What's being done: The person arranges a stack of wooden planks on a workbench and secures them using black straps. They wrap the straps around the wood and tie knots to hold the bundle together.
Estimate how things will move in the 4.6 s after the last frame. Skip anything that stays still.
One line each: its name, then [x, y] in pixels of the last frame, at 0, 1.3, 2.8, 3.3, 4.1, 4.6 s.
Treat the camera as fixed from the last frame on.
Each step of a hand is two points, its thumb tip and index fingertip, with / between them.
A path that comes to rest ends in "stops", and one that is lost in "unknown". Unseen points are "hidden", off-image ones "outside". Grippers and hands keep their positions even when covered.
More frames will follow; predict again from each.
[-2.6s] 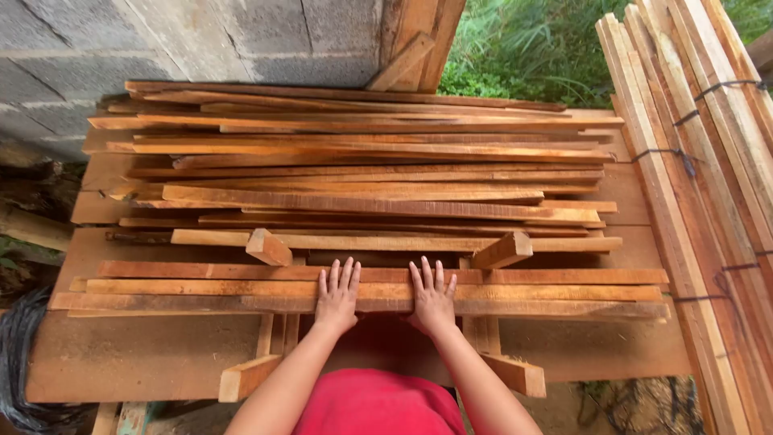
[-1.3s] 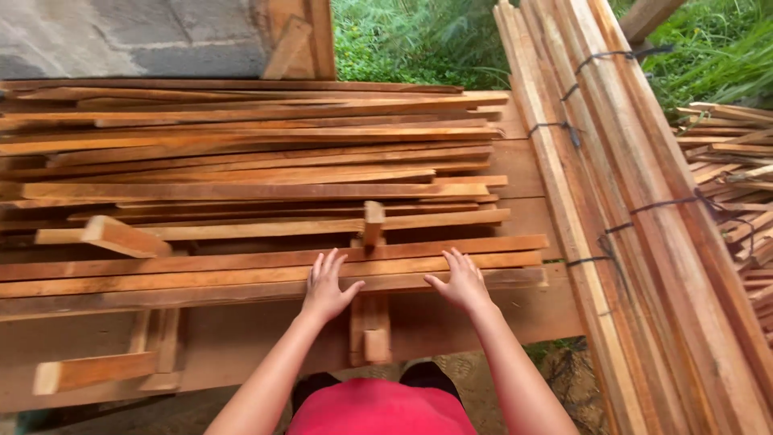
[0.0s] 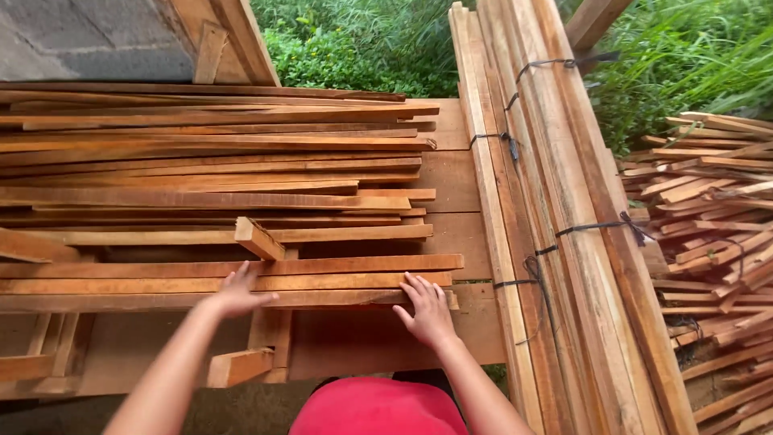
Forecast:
reddish-brown wooden plank: [230, 268] [230, 268] [237, 288] [248, 286] [250, 279] [249, 275]
left hand: [279, 299]/[256, 270] [388, 292]/[367, 256] [380, 272]/[367, 261] [387, 273]/[374, 266] [388, 274]/[374, 261] [397, 273]/[383, 261]
right hand: [394, 309]/[400, 284] [452, 266]/[459, 263] [449, 245]/[438, 258] [443, 254]/[439, 263] [443, 272]/[437, 273] [452, 271]/[448, 274]

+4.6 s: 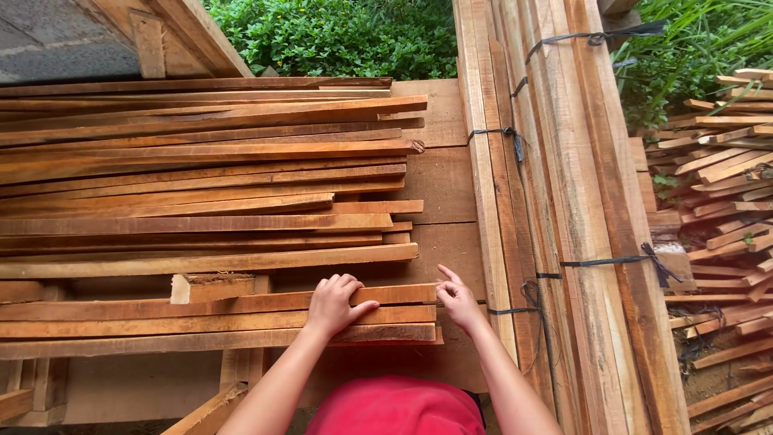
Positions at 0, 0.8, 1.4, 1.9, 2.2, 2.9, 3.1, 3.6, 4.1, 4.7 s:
light orange wooden plank: [219, 323] [219, 323] [219, 323] [209, 334] [206, 339] [219, 336] [217, 345] [200, 344] stops
left hand: [376, 302]/[361, 287] [399, 301]/[389, 278] [392, 302]/[387, 286] [363, 321]/[351, 294] [365, 321]/[350, 292] [364, 320]/[352, 291] [362, 321]/[351, 294] [361, 327]/[350, 303] stops
right hand: [439, 294]/[435, 298] [462, 288]/[459, 281] [469, 264]/[452, 269] [413, 317]/[432, 317] [409, 325]/[424, 315] [456, 308]/[459, 305] [465, 309]/[467, 304] [458, 309]/[447, 301] [449, 312]/[448, 306] [475, 276]/[456, 284]

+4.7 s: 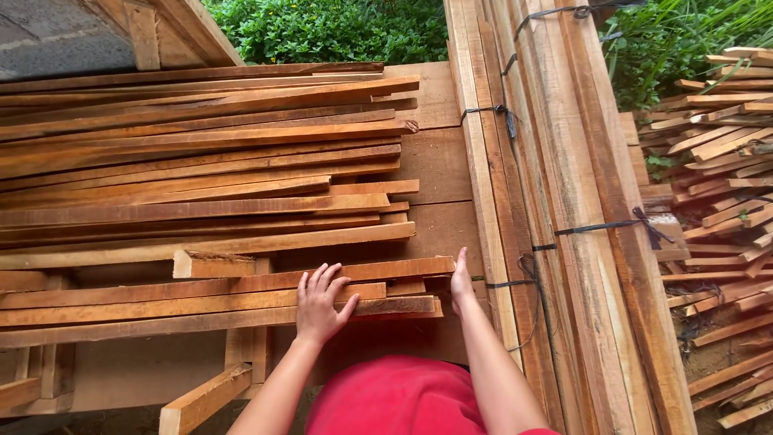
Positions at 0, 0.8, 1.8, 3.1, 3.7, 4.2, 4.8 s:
light orange wooden plank: [196, 306] [196, 306] [196, 306] [214, 302] [210, 310] [217, 305] [223, 304]
left hand: [358, 296]/[349, 281] [357, 295]/[348, 281] [357, 295]/[348, 282] [372, 297]/[367, 282] [365, 302]/[363, 288] [372, 319]/[364, 270] [374, 317]/[364, 271]
right hand: [470, 248]/[453, 260] [471, 250]/[465, 249] [421, 285]/[428, 292] [487, 251]/[467, 259] [453, 242]/[456, 243] [407, 289]/[421, 285] [434, 280]/[445, 278]

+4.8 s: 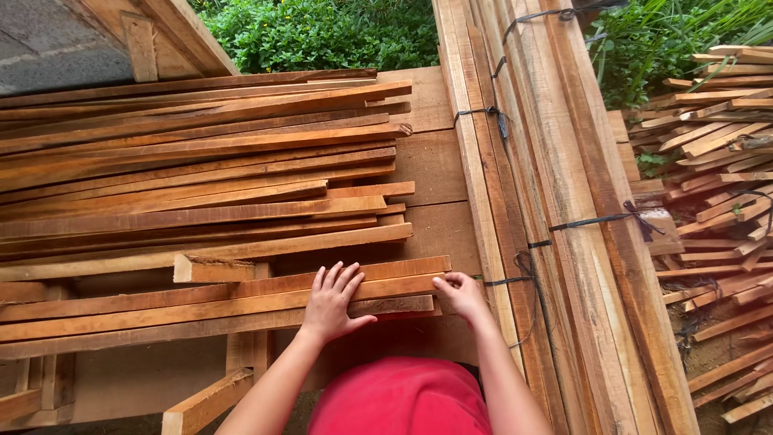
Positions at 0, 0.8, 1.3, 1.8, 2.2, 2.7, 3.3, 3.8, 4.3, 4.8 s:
left hand: [374, 319]/[363, 274] [369, 322]/[363, 272] [368, 323]/[364, 272] [365, 330]/[362, 272] [362, 324]/[363, 271] stops
right hand: [433, 282]/[444, 279] [452, 237]/[436, 251] [453, 289]/[446, 285] [439, 293]/[439, 286] [486, 277]/[458, 279] [459, 264]/[453, 271] [455, 312]/[451, 299] [478, 255]/[455, 260] [458, 249]/[444, 254] [424, 314]/[434, 295]

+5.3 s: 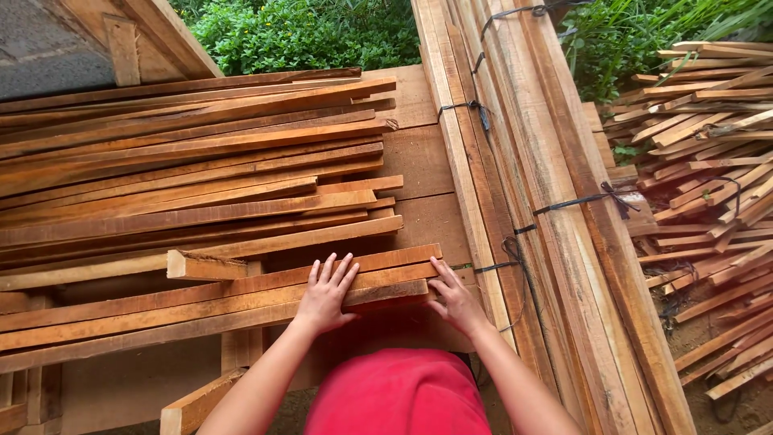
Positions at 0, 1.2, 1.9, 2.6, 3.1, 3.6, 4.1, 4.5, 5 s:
left hand: [354, 318]/[357, 265] [351, 315]/[358, 268] [352, 316]/[360, 269] [353, 315]/[358, 269] [354, 314]/[359, 267] [351, 315]/[358, 268] [352, 316]/[361, 269] [353, 317]/[361, 270] [344, 300]/[331, 271]
right hand: [429, 303]/[427, 284] [438, 290]/[442, 278] [444, 299]/[446, 275] [449, 243]/[446, 267] [433, 295]/[426, 276] [473, 244]/[463, 241] [436, 245]/[434, 243] [395, 282]/[400, 261] [381, 297]/[385, 274]

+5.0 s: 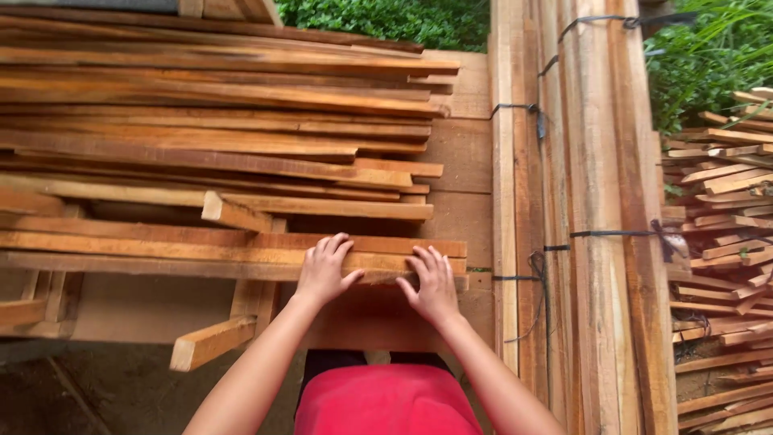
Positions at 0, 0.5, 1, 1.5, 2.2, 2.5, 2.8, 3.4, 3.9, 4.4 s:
left hand: [360, 275]/[352, 244] [286, 273]/[291, 243] [247, 271]/[242, 235] [241, 279]/[232, 238] [115, 271]/[109, 219] [117, 262]/[118, 220] [119, 261]/[123, 230] [146, 276]/[120, 216] [133, 277]/[146, 218] [137, 277]/[148, 219]
right hand: [397, 281]/[406, 259] [292, 273]/[297, 245] [279, 272]/[299, 244] [280, 283]/[294, 243] [147, 278]/[146, 218] [154, 273]/[144, 222] [168, 275]/[151, 228] [181, 279]/[204, 282] [205, 241]/[219, 247] [209, 242]/[223, 247]

